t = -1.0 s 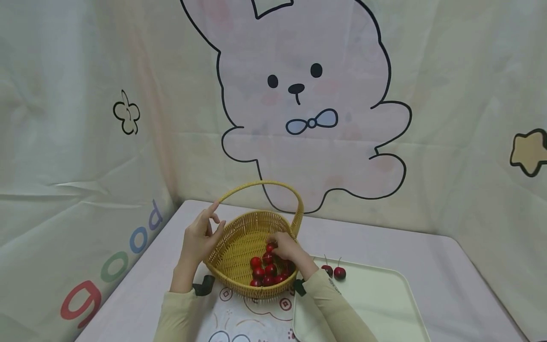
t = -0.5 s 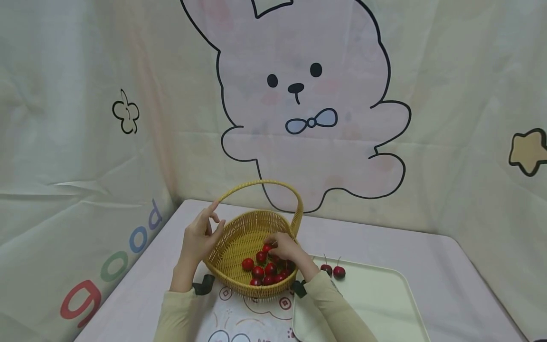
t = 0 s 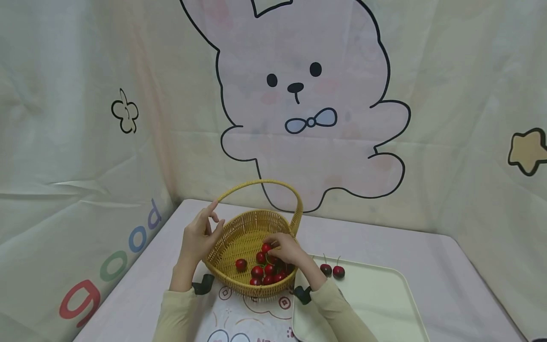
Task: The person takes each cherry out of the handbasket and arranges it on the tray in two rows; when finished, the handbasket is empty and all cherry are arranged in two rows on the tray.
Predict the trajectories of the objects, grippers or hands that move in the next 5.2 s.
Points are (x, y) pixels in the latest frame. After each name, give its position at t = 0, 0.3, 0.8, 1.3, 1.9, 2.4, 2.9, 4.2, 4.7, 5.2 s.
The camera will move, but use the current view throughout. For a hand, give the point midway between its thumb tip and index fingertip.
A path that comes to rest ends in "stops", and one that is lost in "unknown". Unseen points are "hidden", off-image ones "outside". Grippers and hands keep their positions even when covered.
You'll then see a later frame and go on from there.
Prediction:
red cherry: (267, 249) (268, 249) (270, 248) (276, 245) (285, 244) (295, 243) (309, 247) (351, 258) (353, 266) (352, 273)
right hand: (269, 249) (270, 248) (272, 248) (278, 246) (288, 245) (298, 243) (311, 249) (352, 261) (356, 270) (354, 277)

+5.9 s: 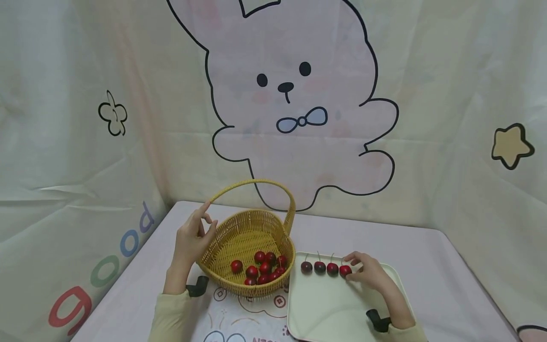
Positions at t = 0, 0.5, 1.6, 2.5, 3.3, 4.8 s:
right hand: (351, 272) (345, 261) (279, 254) (270, 257) (273, 259) (273, 264)

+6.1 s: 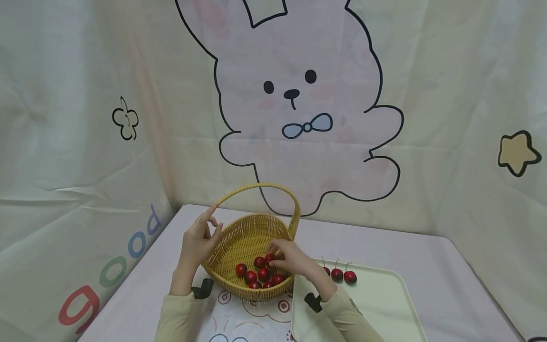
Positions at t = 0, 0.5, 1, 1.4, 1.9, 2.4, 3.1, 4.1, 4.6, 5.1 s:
red cherry: (271, 257) (269, 256) (278, 253) (290, 251) (314, 251) (336, 255) (358, 268) (365, 277) stops
right hand: (271, 259) (270, 258) (280, 257) (292, 255) (316, 254) (339, 259) (360, 270) (368, 279) (367, 279) (360, 269)

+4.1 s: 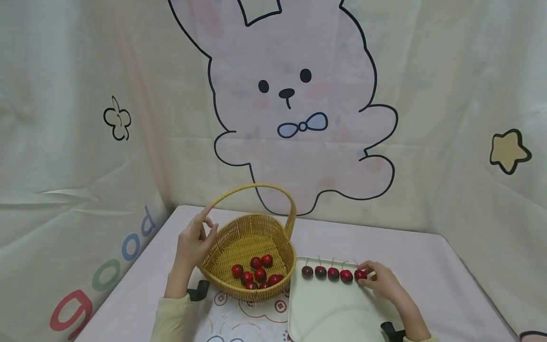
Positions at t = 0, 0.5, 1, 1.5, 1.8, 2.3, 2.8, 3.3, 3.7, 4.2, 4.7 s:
red cherry: (273, 280) (273, 280) (273, 280) (273, 280) (273, 280) (273, 280) (273, 280) (273, 280) (271, 281) (271, 277) (269, 267)
right hand: (364, 277) (363, 277) (356, 268) (327, 262) (309, 259) (281, 266) (274, 273) (273, 279) (273, 282) (272, 279) (271, 268)

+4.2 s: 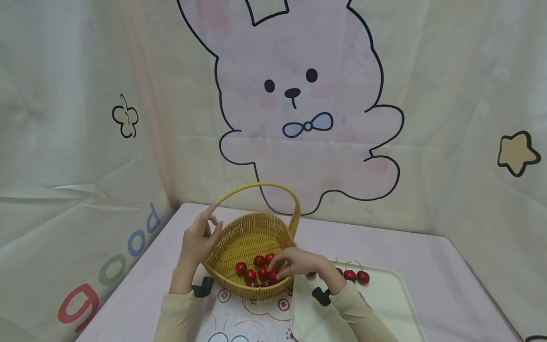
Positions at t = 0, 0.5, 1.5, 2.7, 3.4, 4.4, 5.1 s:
red cherry: (274, 276) (273, 265) (295, 252) (331, 260) (352, 262) (376, 273) (376, 280)
right hand: (275, 278) (275, 266) (296, 255) (333, 263) (354, 266) (379, 277) (380, 284)

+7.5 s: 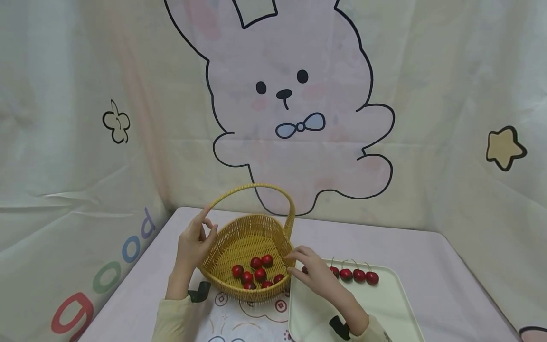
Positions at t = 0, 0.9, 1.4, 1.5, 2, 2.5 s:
right hand: (290, 267) (268, 262) stops

